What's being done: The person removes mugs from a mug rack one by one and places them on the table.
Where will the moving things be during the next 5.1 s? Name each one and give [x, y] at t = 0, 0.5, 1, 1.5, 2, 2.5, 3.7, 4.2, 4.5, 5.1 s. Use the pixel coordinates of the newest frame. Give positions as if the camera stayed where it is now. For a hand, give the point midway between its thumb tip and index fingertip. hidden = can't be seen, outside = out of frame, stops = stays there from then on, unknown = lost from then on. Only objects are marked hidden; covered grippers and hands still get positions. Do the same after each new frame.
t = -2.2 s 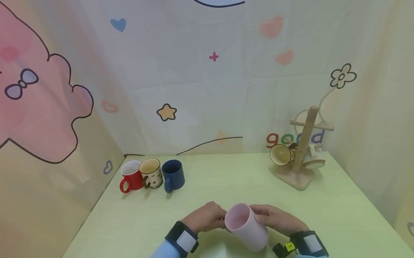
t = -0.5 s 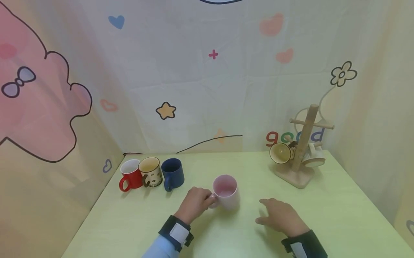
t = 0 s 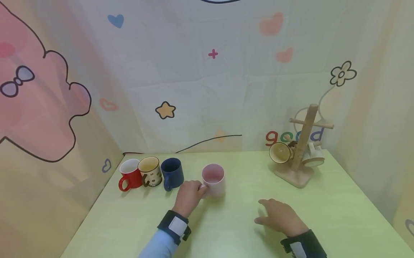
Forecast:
pink mug: [214, 180] [200, 172] [195, 171] stops
cream patterned mug with brown handle: [281, 152] [281, 152] [281, 152] [281, 152] [281, 152] [281, 152] [281, 152] [281, 152] [281, 154] [289, 161]
left hand: [209, 186] [198, 178] [196, 174] [195, 176] [195, 177] [194, 189] [213, 201] stops
right hand: [257, 207] [257, 207] [257, 207] [258, 208] [257, 208] [258, 206] [292, 161] [293, 158] [293, 159] [306, 151]

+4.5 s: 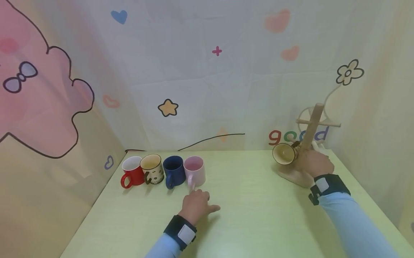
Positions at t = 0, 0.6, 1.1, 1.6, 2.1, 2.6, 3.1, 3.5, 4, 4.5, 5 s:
cream patterned mug with brown handle: [285, 153] [292, 161] [294, 162] [286, 160] [286, 160] [286, 160] [286, 160] [287, 163] [293, 165] [300, 165] [302, 165]
white ribbed mug: [320, 148] hidden hidden hidden hidden hidden hidden hidden [288, 145] [286, 149] [285, 151]
wooden mug rack: [307, 143] [310, 143] [311, 144] [311, 144] [313, 136] [314, 134] [314, 134] [313, 135] [310, 138] [307, 141] [304, 142]
right hand: [296, 159] [309, 151] [313, 149] [312, 150] [292, 148] [289, 150] [290, 151] [293, 149] [298, 155] [303, 154] [305, 153]

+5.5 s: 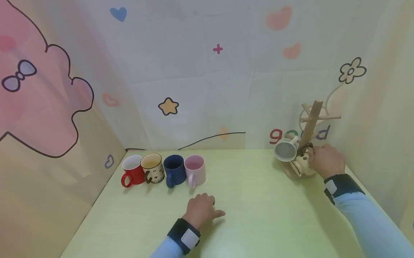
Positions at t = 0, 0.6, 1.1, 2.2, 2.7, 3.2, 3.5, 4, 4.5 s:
cream patterned mug with brown handle: [305, 164] [308, 163] [308, 163] [310, 162] [311, 163] [316, 164] [319, 164] [326, 171] [311, 179]
right hand: [308, 151] [313, 151] [321, 162] [311, 160] [311, 160] [313, 159] [315, 161] [321, 167] [308, 172]

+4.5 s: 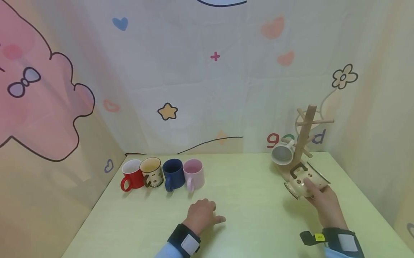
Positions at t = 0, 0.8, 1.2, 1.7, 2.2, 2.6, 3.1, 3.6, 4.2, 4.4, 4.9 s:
cream patterned mug with brown handle: [307, 181] [270, 188] [253, 195] [239, 198] [237, 198] [239, 198] [240, 197] [239, 198] [234, 193] [231, 189] [223, 178]
left hand: [221, 210] [223, 206] [226, 205] [231, 210] [234, 210] [234, 207] [233, 206] [232, 203] [227, 197] [225, 193] [220, 182]
right hand: [304, 174] [268, 181] [253, 188] [241, 195] [240, 196] [241, 195] [241, 195] [242, 193] [251, 198] [253, 204] [254, 207]

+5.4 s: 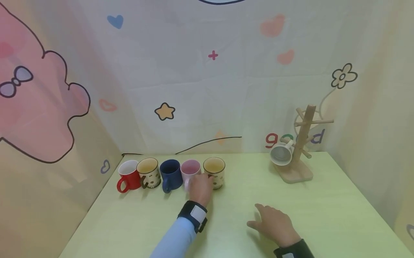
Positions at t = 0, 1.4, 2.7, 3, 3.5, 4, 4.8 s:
left hand: [215, 175] [216, 178] [208, 206] stops
right hand: [252, 210] [251, 210] [285, 179] [301, 166] [298, 152] [299, 150] [304, 148]

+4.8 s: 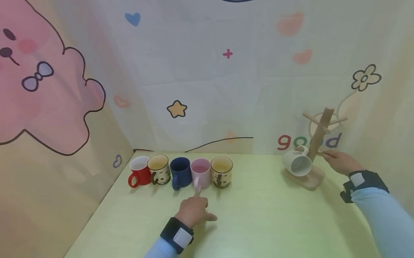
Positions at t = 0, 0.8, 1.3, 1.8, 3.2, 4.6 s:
white ribbed mug: [298, 163] [293, 162] [290, 162] [290, 162] [307, 169] [315, 168]
wooden mug rack: [314, 147] [318, 139] [318, 137] [318, 137] [312, 143] [312, 144]
left hand: [214, 208] [218, 211] [217, 210] [217, 210] [219, 212] [222, 213]
right hand: [318, 152] [296, 154] [292, 152] [293, 154] [308, 160] [325, 168]

